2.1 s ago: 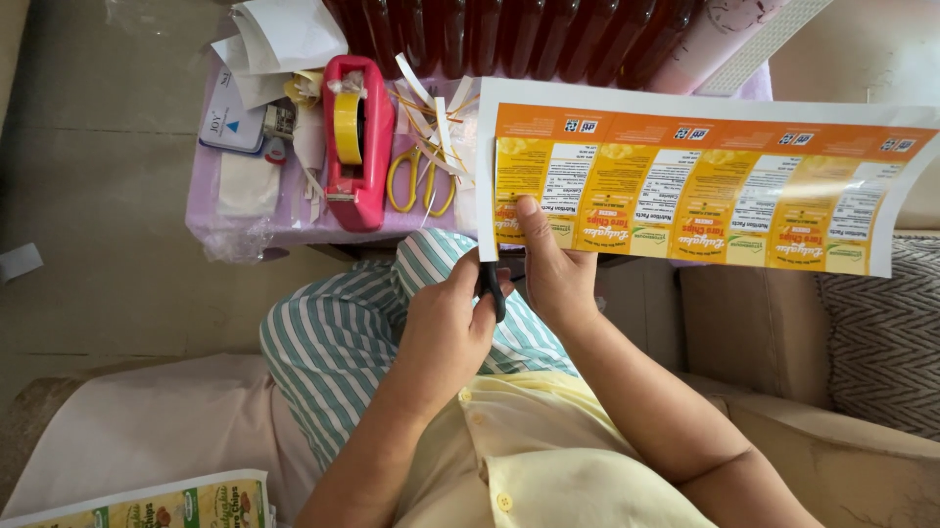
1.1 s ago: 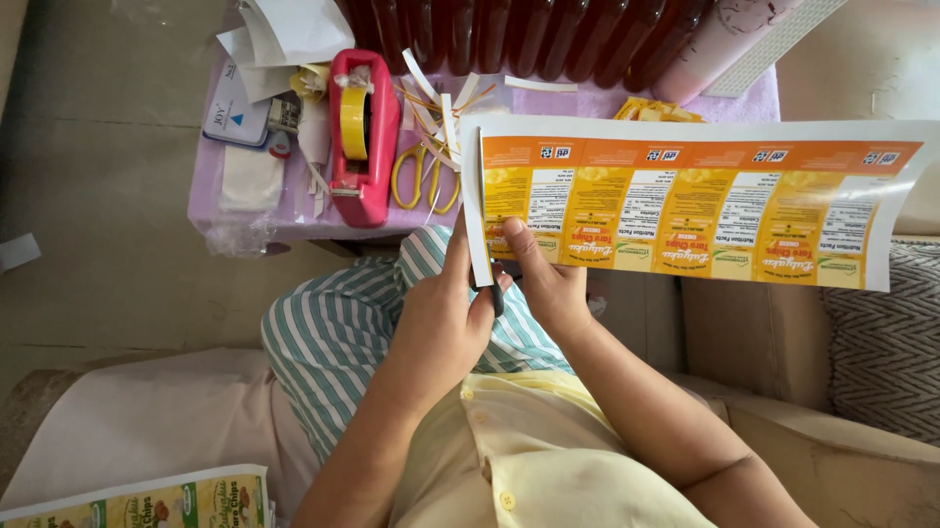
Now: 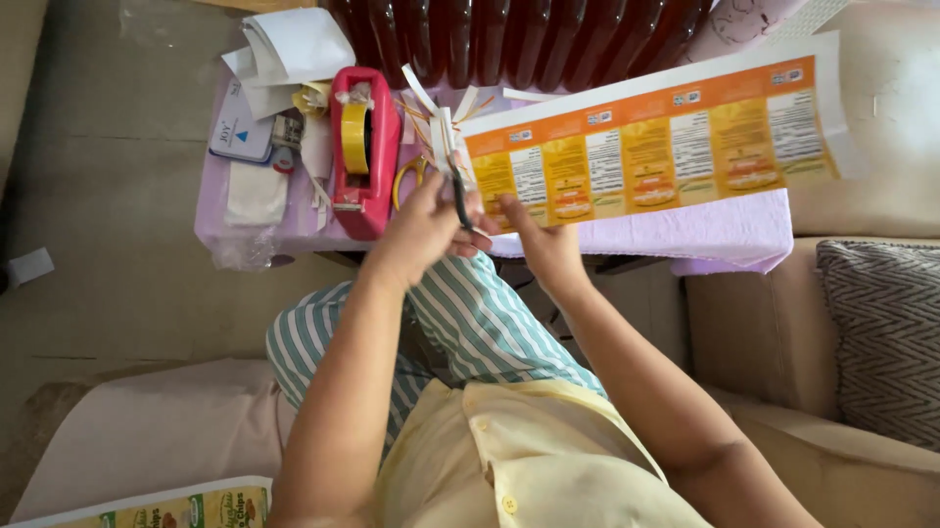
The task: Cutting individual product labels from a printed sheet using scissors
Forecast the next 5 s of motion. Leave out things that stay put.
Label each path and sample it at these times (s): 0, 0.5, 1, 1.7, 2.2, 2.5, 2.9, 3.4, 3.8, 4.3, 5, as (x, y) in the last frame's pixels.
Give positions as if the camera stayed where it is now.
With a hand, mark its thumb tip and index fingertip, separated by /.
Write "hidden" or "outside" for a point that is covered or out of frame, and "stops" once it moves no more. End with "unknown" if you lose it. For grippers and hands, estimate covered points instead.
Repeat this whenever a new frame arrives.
orange and yellow label sheet: (646, 147) (577, 73) (583, 87) (580, 98) (574, 97) (575, 98) (581, 97) (586, 98) (572, 99) (579, 107) (583, 109)
black-handled scissors: (458, 191) (464, 167) (437, 255) (455, 279) (452, 280) (450, 280) (450, 283) (454, 284) (447, 300) (445, 305) (444, 311)
left hand: (480, 193)/(469, 185) (482, 201)/(462, 145) (466, 276)/(453, 227) (479, 329)/(445, 266) (473, 327)/(441, 265) (456, 330)/(444, 269) (460, 326)/(448, 269) (447, 331)/(448, 277) (452, 332)/(444, 270) (448, 337)/(442, 276) (453, 344)/(433, 253)
right hand: (497, 193)/(507, 177) (540, 230)/(529, 201) (571, 188)/(584, 115) (531, 201)/(579, 115) (528, 205)/(573, 122) (527, 208)/(576, 124) (530, 212)/(579, 126) (534, 212)/(581, 127) (518, 241)/(558, 155) (517, 248)/(561, 168) (512, 262)/(545, 186)

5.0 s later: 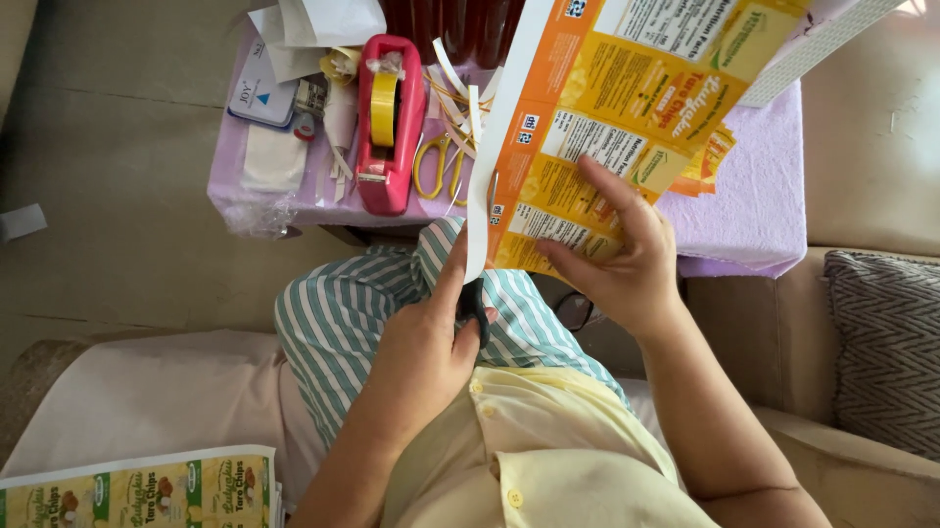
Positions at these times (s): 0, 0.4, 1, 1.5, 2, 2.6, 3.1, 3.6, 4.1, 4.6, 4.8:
orange and yellow label sheet: (634, 91) (619, 90) (597, 107) (601, 109) (599, 109) (594, 118) (596, 118) (608, 132) (601, 142) (577, 150) (576, 158)
black-handled scissors: (473, 289) (472, 289) (465, 289) (466, 290) (463, 290) (463, 294) (465, 293) (471, 292) (467, 302) (461, 313) (469, 304)
long white paper strip: (496, 135) (480, 135) (481, 139) (484, 139) (481, 139) (473, 146) (471, 145) (494, 153) (495, 156) (478, 165) (481, 174)
left hand: (478, 323)/(467, 228) (480, 322)/(464, 232) (467, 310)/(453, 228) (478, 307)/(459, 233) (475, 306)/(460, 226) (478, 299)/(454, 218) (477, 296)/(457, 216) (481, 307)/(469, 227) (479, 319)/(469, 237) (464, 320)/(460, 237) (470, 317)/(466, 232)
right hand: (544, 244)/(588, 168) (540, 236)/(573, 173) (530, 255)/(565, 167) (534, 255)/(573, 164) (534, 253)/(573, 165) (526, 265)/(554, 178) (526, 261)/(552, 178) (585, 215)/(649, 129) (592, 146)/(654, 48) (545, 185)/(610, 88) (544, 194)/(603, 103)

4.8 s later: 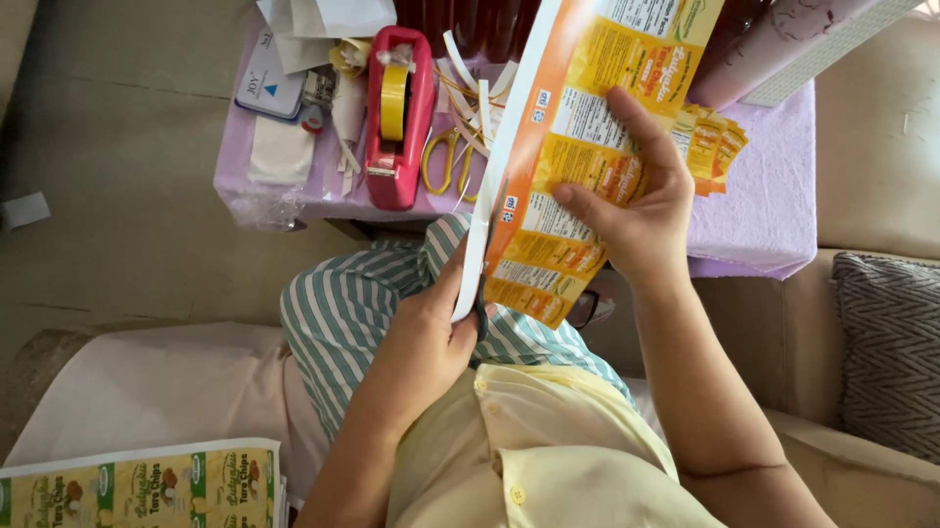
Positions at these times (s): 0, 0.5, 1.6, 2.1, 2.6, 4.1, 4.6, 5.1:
orange and yellow label sheet: (590, 154) (592, 159) (596, 163) (595, 168) (579, 173) (561, 186) (554, 194) (540, 209)
black-handled scissors: (479, 301) (479, 301) (470, 284) (472, 280) (471, 277) (467, 262) (466, 262) (459, 257)
long white paper strip: (493, 169) (493, 173) (484, 181) (481, 189) (468, 203) (464, 219) (465, 221) (463, 231)
left hand: (479, 314)/(477, 228) (471, 318)/(472, 230) (471, 320)/(472, 227) (465, 317)/(471, 227) (470, 309)/(464, 219) (473, 297)/(456, 204) (468, 288)/(455, 202) (469, 293)/(445, 194)
right hand: (557, 190)/(620, 98) (557, 206)/(633, 104) (546, 227)/(611, 129) (545, 226)/(611, 131) (530, 241)/(585, 155) (518, 255)/(564, 178) (515, 260)/(556, 188) (510, 269)/(546, 200)

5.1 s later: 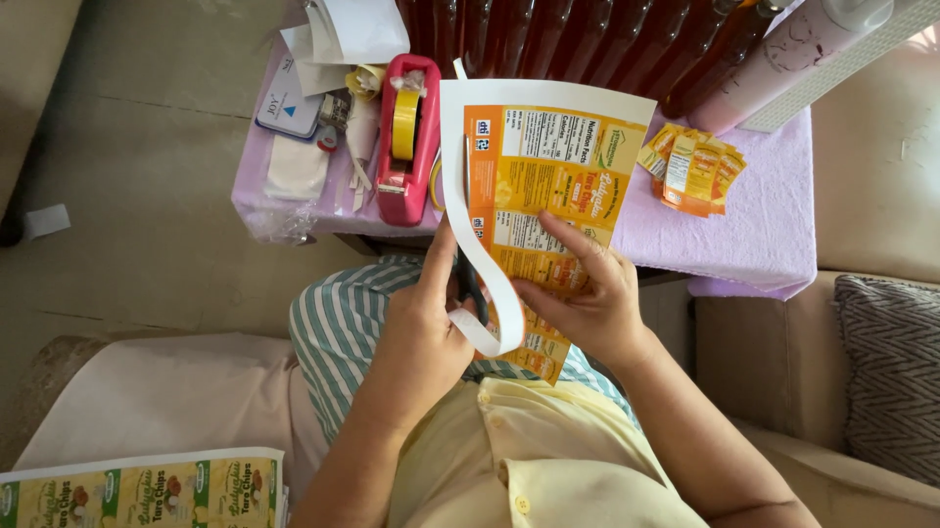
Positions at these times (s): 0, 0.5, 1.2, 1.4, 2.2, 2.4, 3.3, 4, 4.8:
orange and yellow label sheet: (543, 227) (533, 238) (530, 242) (531, 242) (533, 237) (567, 221) (617, 209) (589, 234) (574, 247)
black-handled scissors: (466, 271) (461, 270) (461, 268) (462, 266) (483, 185) (487, 171) (426, 200) (462, 57) (316, 53)
long white paper strip: (470, 246) (469, 252) (469, 252) (476, 254) (548, 148) (487, 85) (430, 165) (457, 7) (301, 10)
left hand: (474, 306)/(454, 211) (473, 298)/(445, 207) (477, 300)/(447, 200) (481, 298)/(445, 202) (502, 201)/(484, 137) (507, 169)/(483, 142) (463, 193)/(434, 160) (507, 56)/outside (343, 58)/outside
right hand: (514, 284)/(549, 219) (511, 290)/(537, 232) (505, 294)/(532, 238) (507, 293)/(535, 237) (520, 257)/(546, 193) (551, 241)/(589, 172) (619, 221)/(642, 166) (607, 246)/(611, 219) (589, 254)/(590, 228)

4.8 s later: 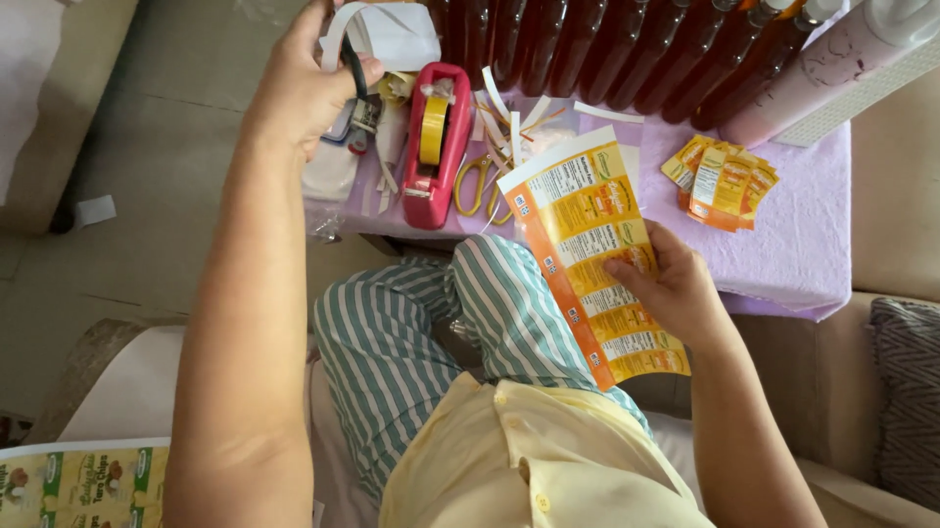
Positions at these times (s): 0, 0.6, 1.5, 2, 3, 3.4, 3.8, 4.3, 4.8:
orange and yellow label sheet: (595, 257) (590, 206) (545, 149) (538, 242) (735, 181) (733, 188) (734, 188) (738, 192) (737, 195)
black-handled scissors: (352, 62) (533, 212) (353, 273) (398, 220) (517, 283) (527, 273) (526, 271) (523, 267) (522, 275)
long white paper strip: (341, 21) (534, 201) (525, 126) stops
short white paper strip: hidden hidden hidden hidden (540, 166) (534, 180) stops
left hand: (378, 66)/(363, 8) (558, 253)/(538, 170) (406, 302)/(366, 247) (446, 242)/(412, 187) (554, 327)/(520, 259) (558, 316)/(527, 247) (557, 311)/(529, 246) (544, 309)/(523, 251) (539, 309)/(523, 256)
right hand: (610, 264)/(613, 238) (601, 162)/(554, 154) (561, 122)/(552, 125) (553, 215)/(567, 196) (607, 189)/(595, 180) (597, 204)/(589, 187) stops

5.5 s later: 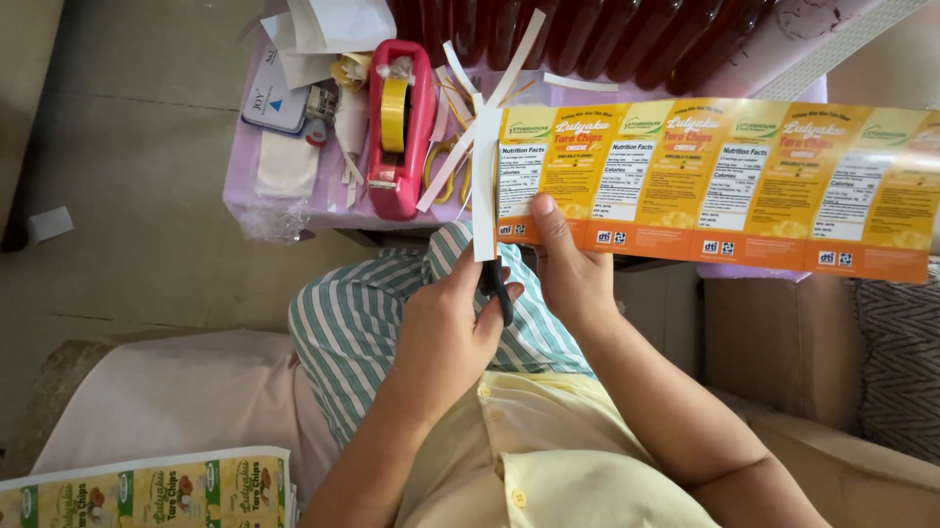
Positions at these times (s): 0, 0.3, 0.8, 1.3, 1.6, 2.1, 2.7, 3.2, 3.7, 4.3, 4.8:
orange and yellow label sheet: (708, 183) (706, 183) (702, 188) (691, 194) (691, 188) (684, 133) (670, 156) (707, 145) (709, 148) (714, 153) (712, 158)
black-handled scissors: (493, 276) (493, 274) (493, 275) (495, 273) (500, 260) (503, 178) (504, 131) (576, 228) (580, 217) (575, 221) (569, 226)
short white paper strip: (485, 183) (486, 184) (482, 179) (473, 195) (478, 183) (493, 112) (481, 124) stops
left hand: (520, 290)/(501, 256) (519, 286)/(500, 260) (518, 284)/(502, 256) (518, 262)/(489, 222) (521, 247)/(502, 222) (546, 190)/(531, 178) (534, 172)/(517, 127) (594, 269)/(575, 222) (598, 251)/(584, 199) (592, 252)/(579, 207) (582, 257)/(572, 219)
right hand: (544, 196)/(550, 172) (543, 200)/(547, 175) (538, 197)/(542, 176) (511, 198)/(513, 187) (521, 190)/(525, 182) (533, 147)/(539, 137) (625, 160)/(627, 161) (666, 150)/(656, 148) (660, 156)/(656, 141) (659, 156)/(658, 143) (654, 162)/(656, 150)

